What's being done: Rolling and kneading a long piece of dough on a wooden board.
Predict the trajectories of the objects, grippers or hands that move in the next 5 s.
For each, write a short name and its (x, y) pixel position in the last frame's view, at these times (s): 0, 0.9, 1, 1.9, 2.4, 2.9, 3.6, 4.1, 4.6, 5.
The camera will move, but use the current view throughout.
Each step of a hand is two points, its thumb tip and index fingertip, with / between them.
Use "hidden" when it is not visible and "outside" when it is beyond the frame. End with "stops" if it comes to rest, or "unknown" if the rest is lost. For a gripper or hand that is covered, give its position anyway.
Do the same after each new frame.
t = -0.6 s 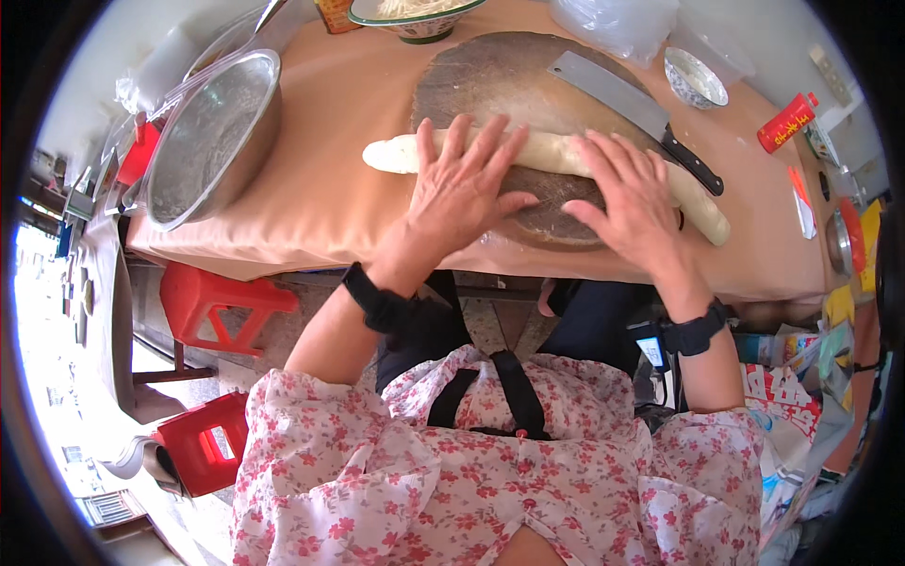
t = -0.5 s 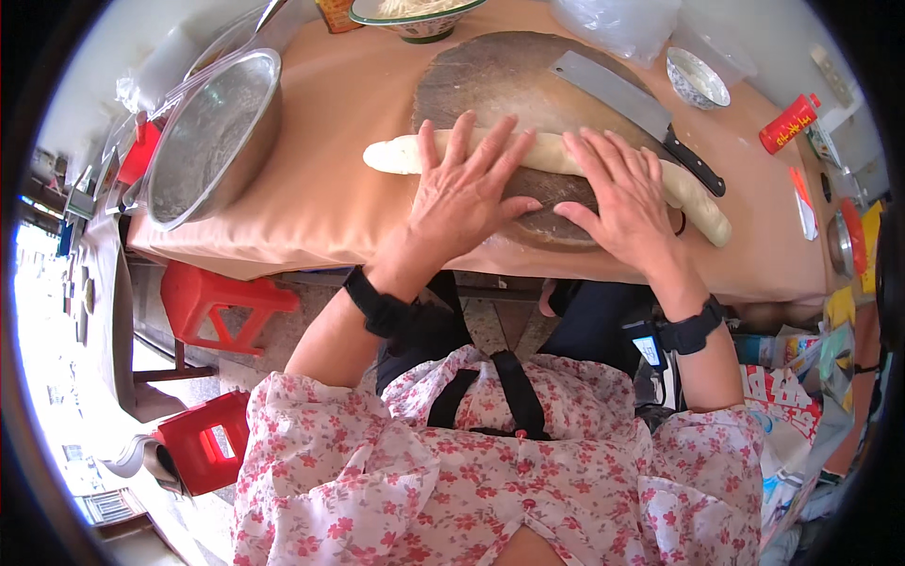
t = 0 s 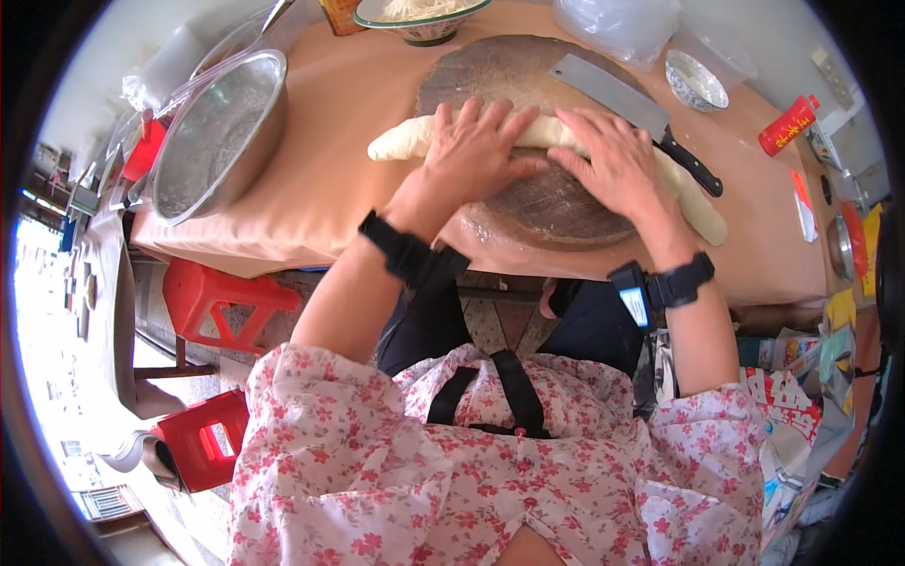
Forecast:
long roll of pale dough: (554, 133) (580, 150) (585, 153) (589, 147) (591, 164) (586, 134) (591, 165) (592, 140) (590, 164) (595, 169)
left hand: (541, 170)/(532, 109) (560, 183)/(554, 122) (568, 188)/(564, 125) (514, 139)/(493, 97) (506, 211)/(499, 143) (514, 121)/(493, 87) (508, 217)/(500, 145) (522, 128)/(500, 90) (505, 231)/(496, 155) (525, 188)/(512, 135)
right hand: (552, 156)/(565, 112) (606, 170)/(613, 140) (612, 173)/(618, 142) (516, 146)/(527, 106) (520, 210)/(523, 142) (524, 123)/(535, 91) (532, 228)/(536, 157) (525, 144)/(537, 100) (528, 238)/(533, 165) (542, 231)/(549, 157)

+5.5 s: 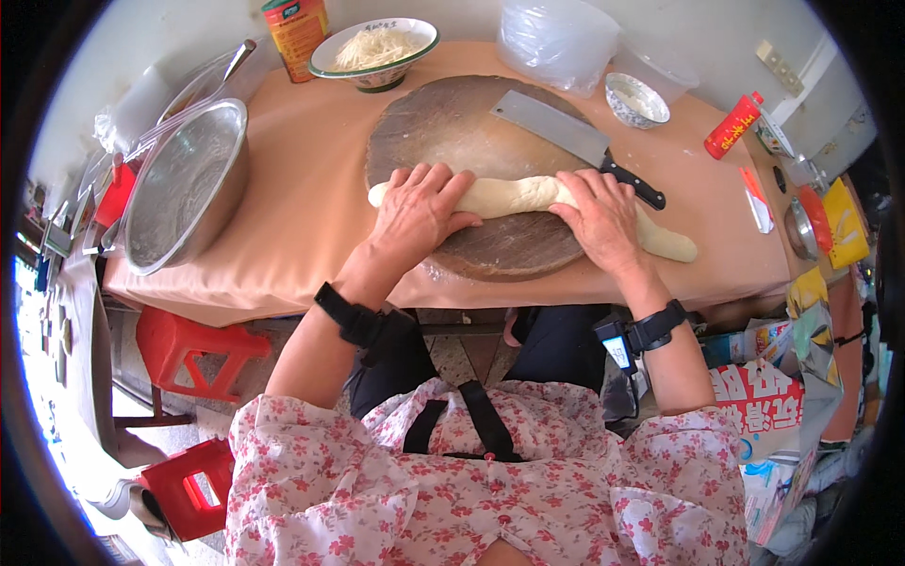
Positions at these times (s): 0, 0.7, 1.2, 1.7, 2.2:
long roll of pale dough: (537, 194) (492, 194) (483, 163) (501, 179) (497, 185)
left hand: (476, 220)/(466, 182) (415, 230)/(401, 166) (501, 181)/(477, 132) (486, 215)/(475, 151) (414, 192)/(409, 153)
right hand: (551, 208)/(560, 175) (469, 224)/(477, 175) (531, 175)/(546, 141) (528, 215)/(541, 160) (609, 247)/(623, 212)

